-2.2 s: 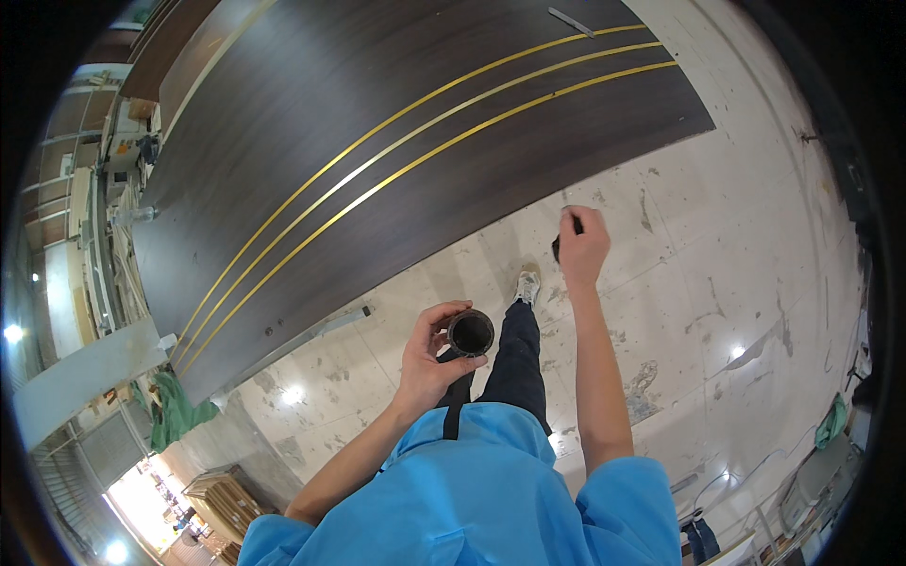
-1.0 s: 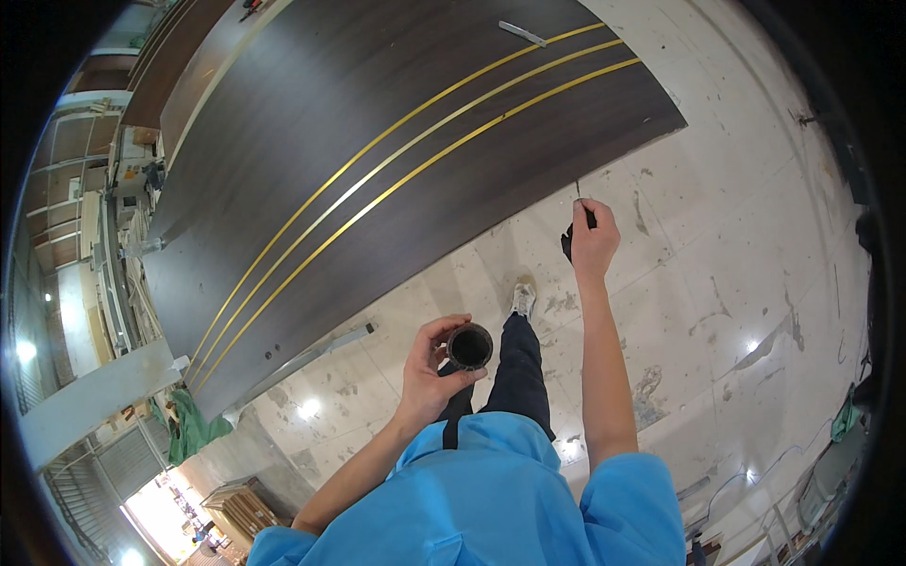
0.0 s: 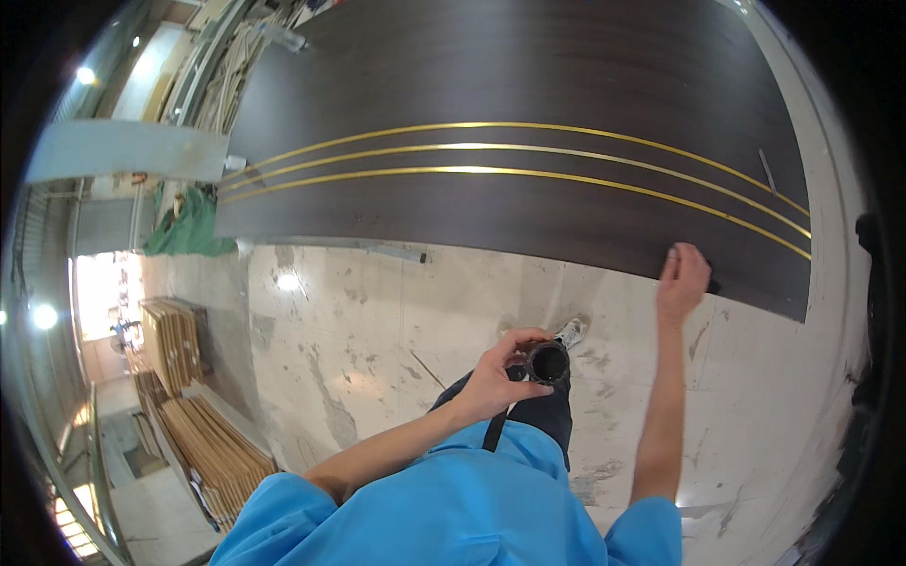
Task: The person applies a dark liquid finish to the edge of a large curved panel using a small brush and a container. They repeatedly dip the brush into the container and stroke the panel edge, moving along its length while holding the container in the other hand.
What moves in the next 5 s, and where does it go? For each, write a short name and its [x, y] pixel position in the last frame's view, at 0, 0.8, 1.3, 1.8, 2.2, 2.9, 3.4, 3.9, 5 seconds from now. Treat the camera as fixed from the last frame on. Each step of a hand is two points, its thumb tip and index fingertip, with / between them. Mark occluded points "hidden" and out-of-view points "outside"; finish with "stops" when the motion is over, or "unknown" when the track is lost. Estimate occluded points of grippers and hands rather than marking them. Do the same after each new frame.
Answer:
small jar of dark finish: [545, 362] [454, 365] [499, 367] [411, 364] [471, 371] [480, 378] [477, 378] [475, 376] hidden
small black-handled brush: [674, 256] hidden hidden hidden hidden [572, 288] [570, 287] [570, 288] [596, 291]
black cloth: [711, 284] [580, 244] [696, 287] [453, 227] [672, 273] [548, 325] [546, 322] [545, 321] [567, 323]
left hand: [545, 394]/[546, 338] [468, 395]/[450, 343] [508, 397]/[493, 341] [428, 392]/[401, 341] [478, 404]/[466, 345] [481, 410]/[477, 353] stops
right hand: [673, 250]/[679, 243] [527, 232]/[532, 226] [667, 250]/[673, 245] [412, 239]/[410, 230] [689, 253]/[695, 248] [564, 285]/[565, 287] [562, 279]/[564, 283] [564, 281]/[565, 286] [588, 287]/[590, 291]

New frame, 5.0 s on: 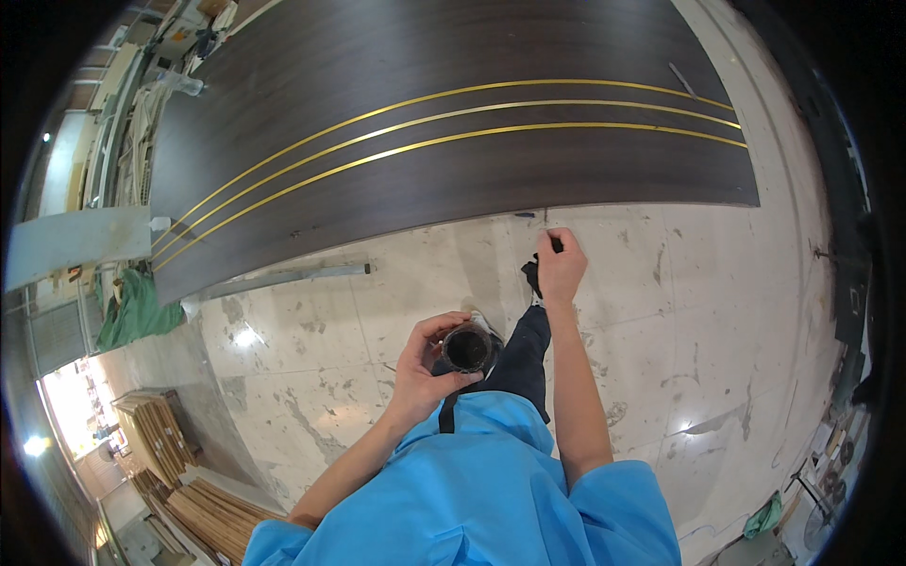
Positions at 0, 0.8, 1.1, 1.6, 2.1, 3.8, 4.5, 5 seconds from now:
small jar of dark finish: hidden [476, 349] [484, 348] [492, 344] [500, 341] hidden [461, 342] [469, 308]
small black-handled brush: [551, 235] [568, 235] [597, 232] [614, 229] [604, 230] [546, 231] [563, 236] [508, 316]
black cloth: [532, 275] [550, 273] [575, 267] [593, 265] [591, 268] [528, 271] [547, 278] [591, 305]
right hand: [542, 233]/[545, 236] [558, 232]/[561, 233] [584, 230]/[587, 230] [601, 229]/[603, 227] [608, 228]/[610, 226] [539, 231]/[541, 231] [554, 237]/[556, 232] [526, 330]/[515, 320]

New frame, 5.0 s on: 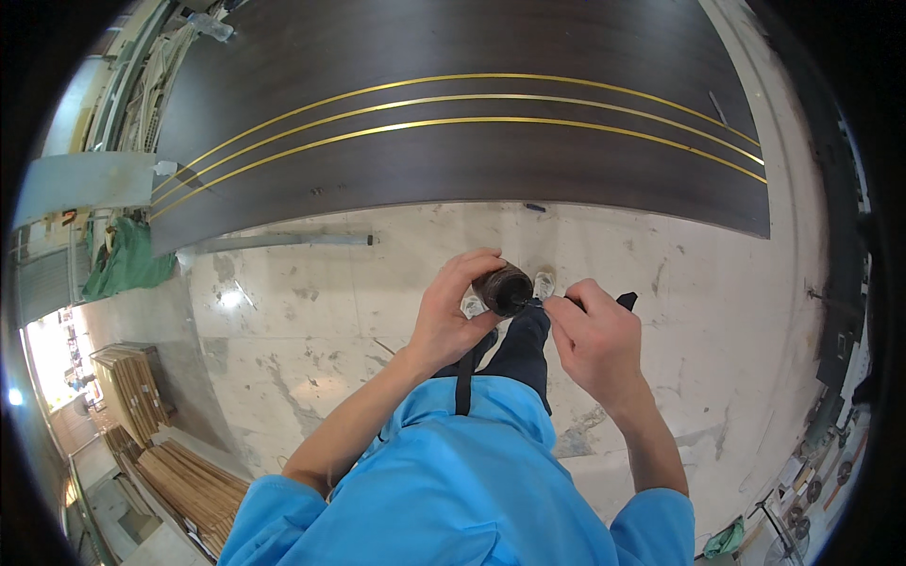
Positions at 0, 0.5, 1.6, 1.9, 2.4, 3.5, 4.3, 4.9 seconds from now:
small jar of dark finish: [503, 289] [521, 295] [487, 298] [487, 295] [492, 296] [504, 292] [520, 296] [516, 294]
small black-handled brush: [545, 301] [556, 313] [550, 229] [569, 232] [569, 231] [583, 231] [598, 231] [593, 230]
black cloth: [626, 301] [623, 307] [534, 264] [548, 267] [549, 265] [561, 262] [576, 262] [572, 262]
left hand: [502, 312]/[500, 264] [513, 317]/[521, 272] [498, 327]/[480, 272] [498, 328]/[481, 272] [502, 329]/[487, 272] [512, 326]/[499, 268] [527, 328]/[514, 269] [524, 325]/[511, 267]
right hand: [560, 318]/[553, 306] [556, 334]/[552, 324] [546, 227]/[547, 227] [560, 228]/[560, 230] [560, 226]/[563, 230] [582, 227]/[584, 230] [590, 227]/[593, 229] [583, 226]/[585, 227]

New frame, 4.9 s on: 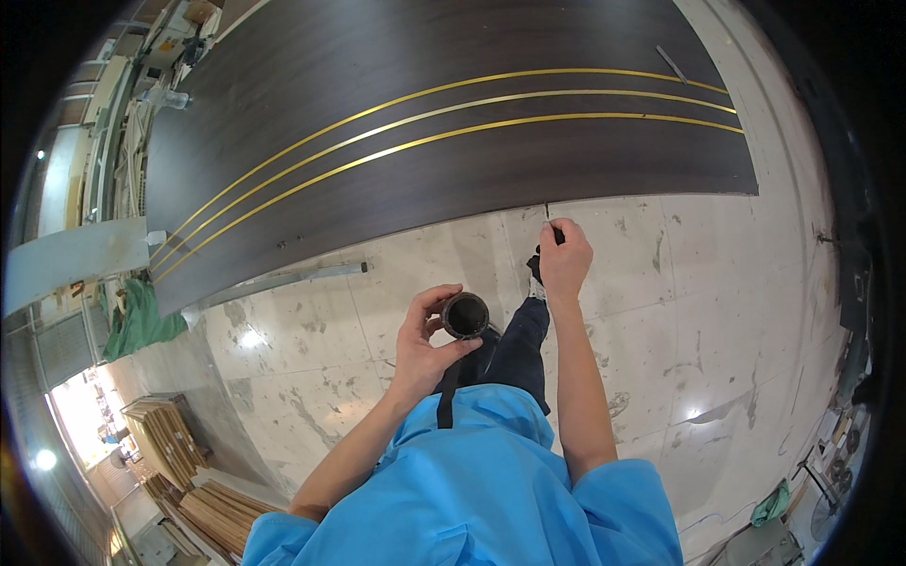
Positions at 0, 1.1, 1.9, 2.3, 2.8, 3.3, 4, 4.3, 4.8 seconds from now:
small jar of dark finish: [464, 316] [477, 316] [459, 326] [427, 340] [441, 346] [426, 350] [559, 283] [577, 284] [465, 293]
small black-handled brush: [552, 228] [582, 227] [658, 165] [638, 169] [610, 176] [347, 233] [616, 301] [633, 299] [503, 329]
black cloth: [535, 266] [565, 262] [687, 198] [498, 199] [643, 202] [411, 218] [690, 297] [694, 297] [562, 310]
left hand: [478, 345]/[455, 290] [490, 348]/[468, 291] [472, 356]/[447, 304] [449, 367]/[418, 317] [457, 376]/[428, 324] [446, 378]/[415, 327] [564, 312]/[553, 257] [572, 307]/[576, 257] [464, 314]/[461, 271]
right hand: [540, 226]/[543, 226] [581, 222]/[584, 222] [647, 158]/[655, 154] [441, 197]/[443, 190] [590, 166]/[596, 162] [367, 237]/[367, 233] [622, 311]/[623, 300] [623, 320]/[620, 312] [498, 331]/[502, 328]

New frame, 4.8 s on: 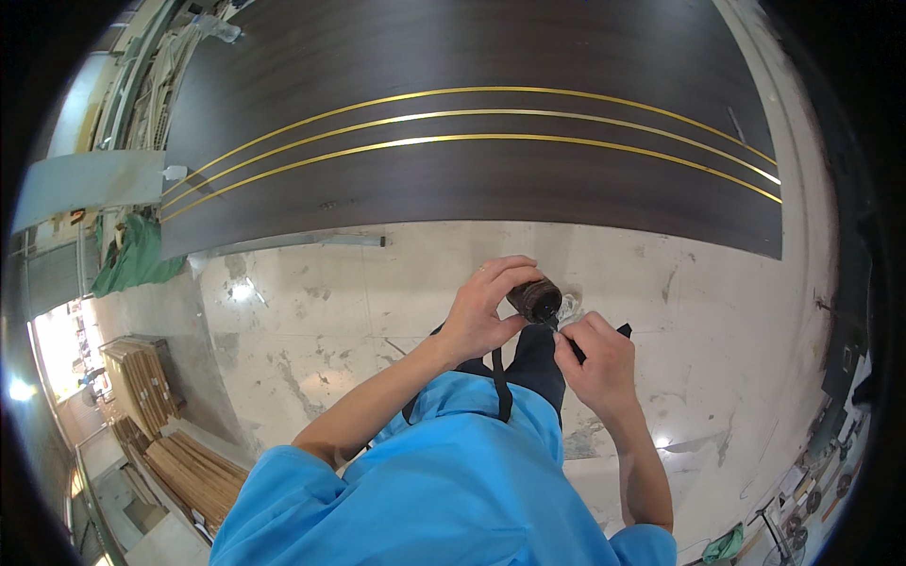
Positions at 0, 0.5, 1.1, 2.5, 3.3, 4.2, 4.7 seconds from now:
small jar of dark finish: [534, 297] [483, 274] [479, 291] [494, 294] [528, 298] [578, 317] [576, 314]
small black-handled brush: [566, 338] [544, 267] [551, 250] [602, 254] [639, 265] [643, 256] [663, 258]
black cloth: [623, 331] [533, 299] [534, 281] [579, 277] [613, 292] [624, 277] [643, 277]
left hand: [525, 316]/[538, 276] [492, 303]/[477, 256] [487, 321]/[475, 270] [502, 326]/[491, 272] [531, 329]/[528, 275] [579, 346]/[579, 293] [576, 346]/[579, 290]
right hand: [561, 340]/[565, 337] [539, 269]/[542, 267] [547, 247]/[549, 246] [593, 246]/[598, 248] [635, 260]/[636, 261] [634, 251]/[637, 251] [656, 250]/[658, 252]

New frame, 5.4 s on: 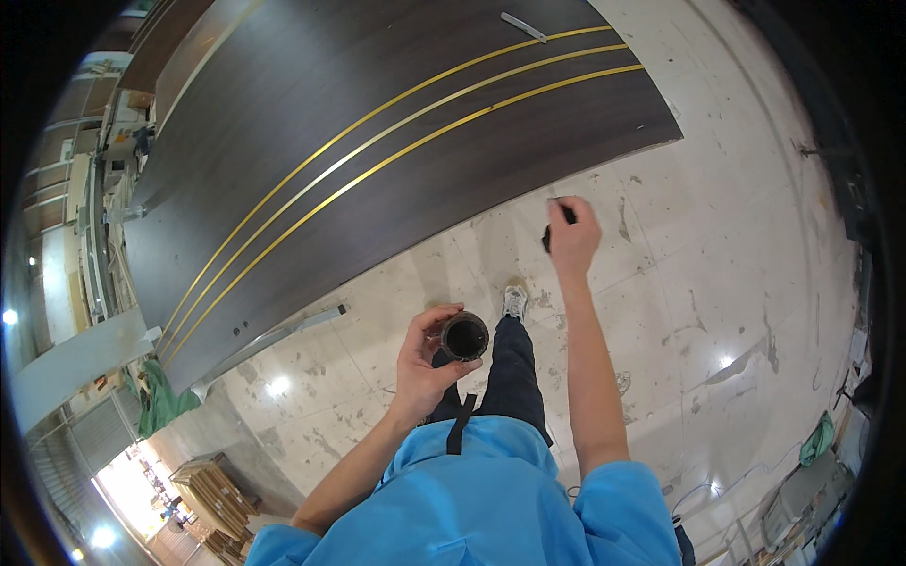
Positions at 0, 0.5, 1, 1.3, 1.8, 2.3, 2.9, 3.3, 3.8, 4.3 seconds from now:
small jar of dark finish: [463, 337] [489, 331] [500, 324] [511, 319] [515, 313] [518, 311] [517, 304] [502, 325] [375, 409] [397, 386]
small black-handled brush: [563, 209] [598, 196] [609, 194] [629, 186] [633, 185] [632, 181] [685, 171] [620, 205] hidden hidden
black cloth: [548, 239] [581, 228] [593, 221] [612, 214] [617, 210] [622, 207] [665, 198] [608, 250] [321, 271] [508, 187]
left hand: [478, 366]/[452, 313] [504, 363]/[477, 306] [515, 352]/[492, 298] [525, 349]/[502, 293] [530, 345]/[508, 286] [533, 345]/[510, 283] [532, 338]/[510, 277] [514, 357]/[491, 300] [405, 427]/[359, 394] [417, 412]/[378, 367]
right hand: [552, 204]/[557, 203] [584, 193]/[589, 194] [597, 189]/[601, 191] [616, 183]/[621, 187] [621, 177]/[626, 182] [630, 175]/[635, 176] [671, 164]/[674, 167] [602, 199]/[606, 196] [284, 293]/[283, 291] [449, 192]/[453, 188]

